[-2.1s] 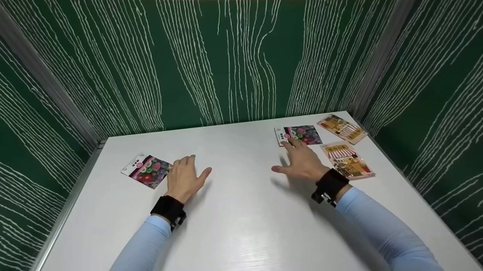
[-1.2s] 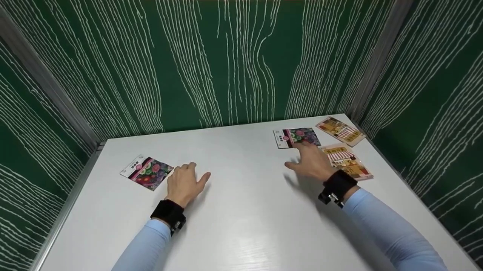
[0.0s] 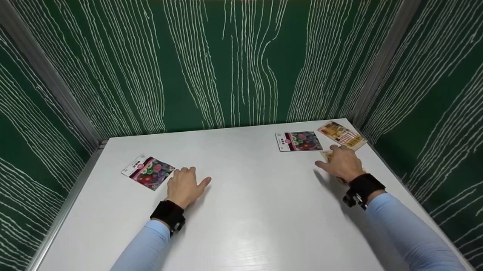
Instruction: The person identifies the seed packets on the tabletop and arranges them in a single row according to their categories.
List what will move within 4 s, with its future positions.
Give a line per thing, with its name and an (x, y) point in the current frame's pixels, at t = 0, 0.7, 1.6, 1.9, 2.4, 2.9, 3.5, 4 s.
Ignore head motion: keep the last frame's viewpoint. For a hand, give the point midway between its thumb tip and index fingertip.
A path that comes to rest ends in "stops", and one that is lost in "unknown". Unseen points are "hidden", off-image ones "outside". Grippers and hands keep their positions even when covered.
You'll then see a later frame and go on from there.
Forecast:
pink and yellow seed packet with striped awning: (345, 166) (345, 166) (345, 166) (344, 165) (343, 162) (342, 159) (329, 153) (314, 153)
left hand: (211, 174) (210, 174) (209, 167) (208, 166) (209, 167) (206, 168) (209, 166) (213, 165)
right hand: (333, 154) (355, 156) (352, 162) (351, 160) (351, 158) (354, 153) (340, 149) (324, 147)

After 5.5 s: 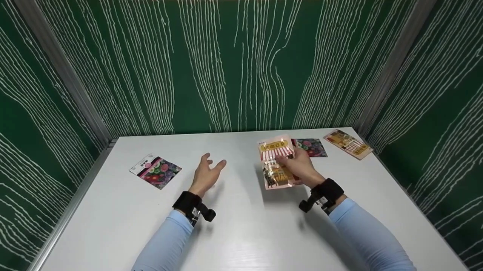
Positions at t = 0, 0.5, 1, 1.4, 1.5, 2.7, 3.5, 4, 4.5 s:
pink and yellow seed packet with striped awning: (278, 162) (266, 164) (257, 168) (251, 171) (249, 172) (233, 183) (218, 188) (207, 193) (203, 199)
left hand: (225, 155) (233, 154) (242, 159) (245, 161) (245, 162) (230, 174) (213, 180) (203, 189) (201, 198)
right hand: (288, 152) (276, 157) (267, 160) (260, 162) (259, 163) (252, 168) (237, 174) (229, 180) (225, 189)

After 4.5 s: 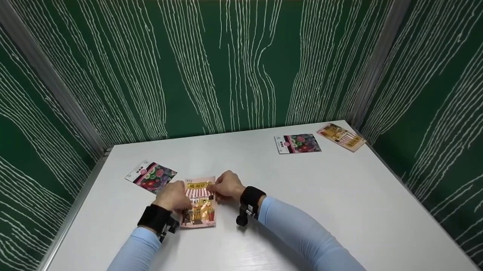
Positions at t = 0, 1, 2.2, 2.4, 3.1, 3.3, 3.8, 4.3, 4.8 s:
left hand: (197, 201) (198, 203) (197, 198) (199, 195) (211, 190) stops
right hand: (220, 190) (221, 191) (225, 183) (227, 181) (232, 172) (236, 170) (250, 162) (268, 157) (282, 154)

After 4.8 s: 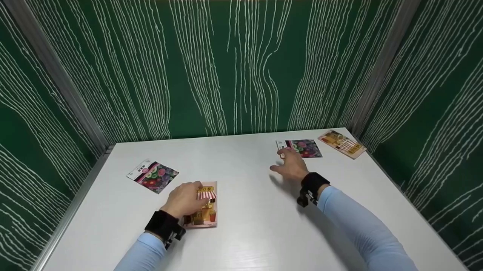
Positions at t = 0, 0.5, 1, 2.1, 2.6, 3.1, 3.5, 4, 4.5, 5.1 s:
pink and yellow seed packet with striped awning: (342, 144) (342, 144) (342, 144) (342, 144) (342, 144) (342, 143) (342, 147) (343, 152) (345, 155) (345, 156)
right hand: (284, 159) (299, 154) (315, 156) (349, 151) (347, 159) (345, 162) (349, 160) (353, 156) (361, 153) (358, 153)

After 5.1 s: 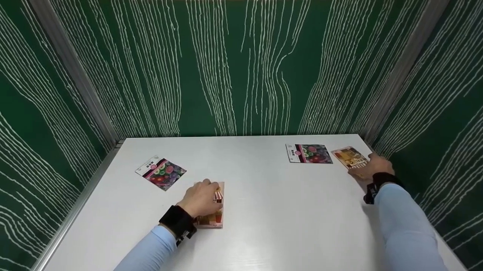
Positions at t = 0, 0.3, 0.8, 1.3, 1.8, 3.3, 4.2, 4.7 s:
pink and yellow seed packet with striped awning: (357, 163) (357, 163) (360, 164) (358, 160) (349, 155) (304, 156) (278, 167) (267, 178)
left hand: (228, 196) (228, 196) (230, 198) (229, 200) (237, 199) (243, 187) (248, 174) (252, 166)
right hand: (370, 162) (372, 163) (374, 171) (373, 163) (365, 157) (319, 158) (295, 171) (284, 181)

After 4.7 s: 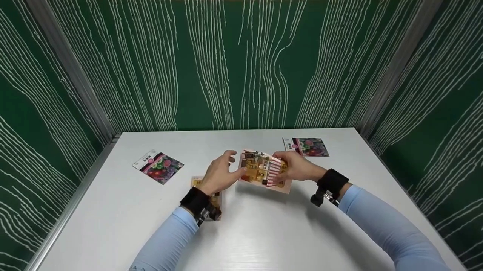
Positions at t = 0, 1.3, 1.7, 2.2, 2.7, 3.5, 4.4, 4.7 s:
pink and yellow seed packet with striped awning: (265, 171) (253, 173) (247, 162) (249, 164) (252, 169) (245, 184) (243, 196) (243, 198)
left hand: (250, 159) (253, 162) (245, 153) (246, 158) (247, 169) (241, 180) (238, 196) (238, 199)
right hand: (282, 173) (271, 162) (274, 153) (274, 150) (274, 151) (264, 163) (259, 175) (260, 177)

